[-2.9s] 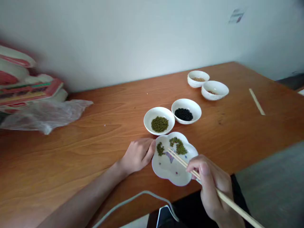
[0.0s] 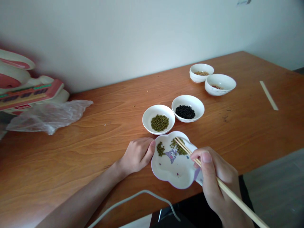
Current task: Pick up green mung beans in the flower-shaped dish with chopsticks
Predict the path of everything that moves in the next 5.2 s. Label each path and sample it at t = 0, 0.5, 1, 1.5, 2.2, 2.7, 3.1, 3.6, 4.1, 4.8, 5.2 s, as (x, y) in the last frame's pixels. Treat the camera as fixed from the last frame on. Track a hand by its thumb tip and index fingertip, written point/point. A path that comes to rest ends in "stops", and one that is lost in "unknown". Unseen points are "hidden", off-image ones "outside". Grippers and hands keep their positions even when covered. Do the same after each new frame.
pair of wooden chopsticks: (220, 183) (222, 185) (224, 186) (234, 189) (225, 186) (228, 190) (217, 188) (232, 198) (213, 193) (221, 191) (219, 192)
right hand: (204, 154)/(193, 161) (206, 157)/(194, 165) (209, 156)/(196, 164) (218, 159)/(202, 166) (205, 154)/(194, 162) (207, 160)/(197, 168) (192, 159)/(187, 167) (214, 170)/(202, 179) (190, 163)/(185, 170) (202, 163)/(194, 171) (200, 168)/(192, 174)

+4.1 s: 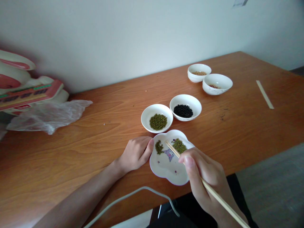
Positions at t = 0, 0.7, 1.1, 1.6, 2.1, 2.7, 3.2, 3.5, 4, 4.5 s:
pair of wooden chopsticks: (208, 187) (215, 184) (213, 185) (212, 186) (215, 184) (221, 186) (221, 185) (221, 183) (219, 179) (219, 160)
right hand: (187, 159)/(182, 166) (197, 159)/(190, 166) (196, 163)/(188, 169) (199, 166)/(189, 171) (214, 166)/(192, 172) (210, 160)/(191, 170) (214, 161)/(191, 170) (208, 156)/(188, 166) (225, 161)/(192, 169) (235, 141)/(187, 143)

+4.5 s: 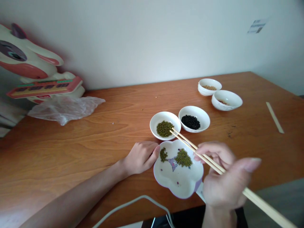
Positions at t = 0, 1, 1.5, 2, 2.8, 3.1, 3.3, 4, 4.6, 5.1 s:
pair of wooden chopsticks: (231, 179) (222, 199) (223, 199) (223, 201) (220, 200) (219, 198) (219, 198) (221, 199) (231, 187) (238, 187)
right hand: (249, 162)/(197, 156) (238, 189)/(199, 188) (233, 184)/(198, 189) (248, 203)/(202, 195) (235, 188)/(198, 190) (226, 182)/(196, 189) (224, 177)/(196, 186) (230, 181)/(197, 188) outside/(223, 184) (291, 184)/(212, 169)

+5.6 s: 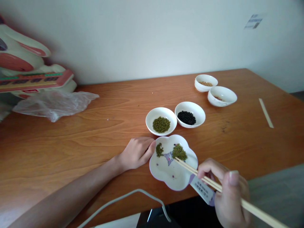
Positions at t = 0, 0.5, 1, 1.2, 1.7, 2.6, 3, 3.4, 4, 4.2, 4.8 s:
pair of wooden chopsticks: (229, 194) (226, 194) (229, 194) (227, 194) (227, 173) (221, 186) (222, 186) (224, 187) stops
right hand: (234, 177)/(201, 186) (222, 171)/(197, 183) (221, 169)/(196, 182) (232, 175)/(196, 182) (279, 175)/(204, 157) (224, 167)/(194, 177) (223, 167)/(195, 177) (223, 166)/(196, 177) (218, 164)/(194, 177) (221, 165)/(195, 177) (226, 168)/(194, 177)

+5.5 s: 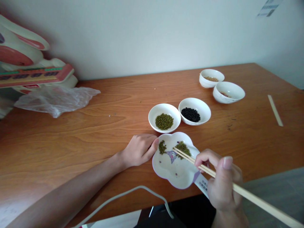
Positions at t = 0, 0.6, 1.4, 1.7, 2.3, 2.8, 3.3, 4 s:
pair of wooden chopsticks: (235, 187) (236, 186) (228, 180) (234, 186) (237, 187) (238, 186) (238, 184) (228, 177)
right hand: (228, 159)/(197, 171) (231, 160)/(195, 167) (218, 152)/(192, 165) (235, 162)/(197, 169) (237, 162)/(199, 169) (233, 158)/(198, 168) (257, 168)/(207, 172) (263, 174)/(209, 171)

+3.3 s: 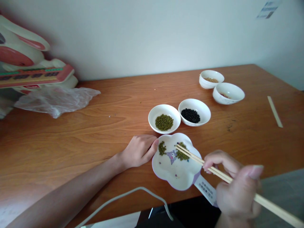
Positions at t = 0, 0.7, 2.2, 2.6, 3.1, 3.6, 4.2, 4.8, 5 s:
pair of wooden chopsticks: (237, 186) (227, 179) (229, 181) (231, 181) (230, 181) (231, 182) (232, 182) (229, 181) (233, 183)
right hand: (257, 170)/(207, 173) (262, 176)/(209, 173) (235, 160)/(198, 167) (234, 158)/(198, 167) (229, 157)/(198, 167) (233, 161)/(196, 167) (224, 155)/(196, 166) (218, 153)/(195, 165) (224, 155)/(195, 167)

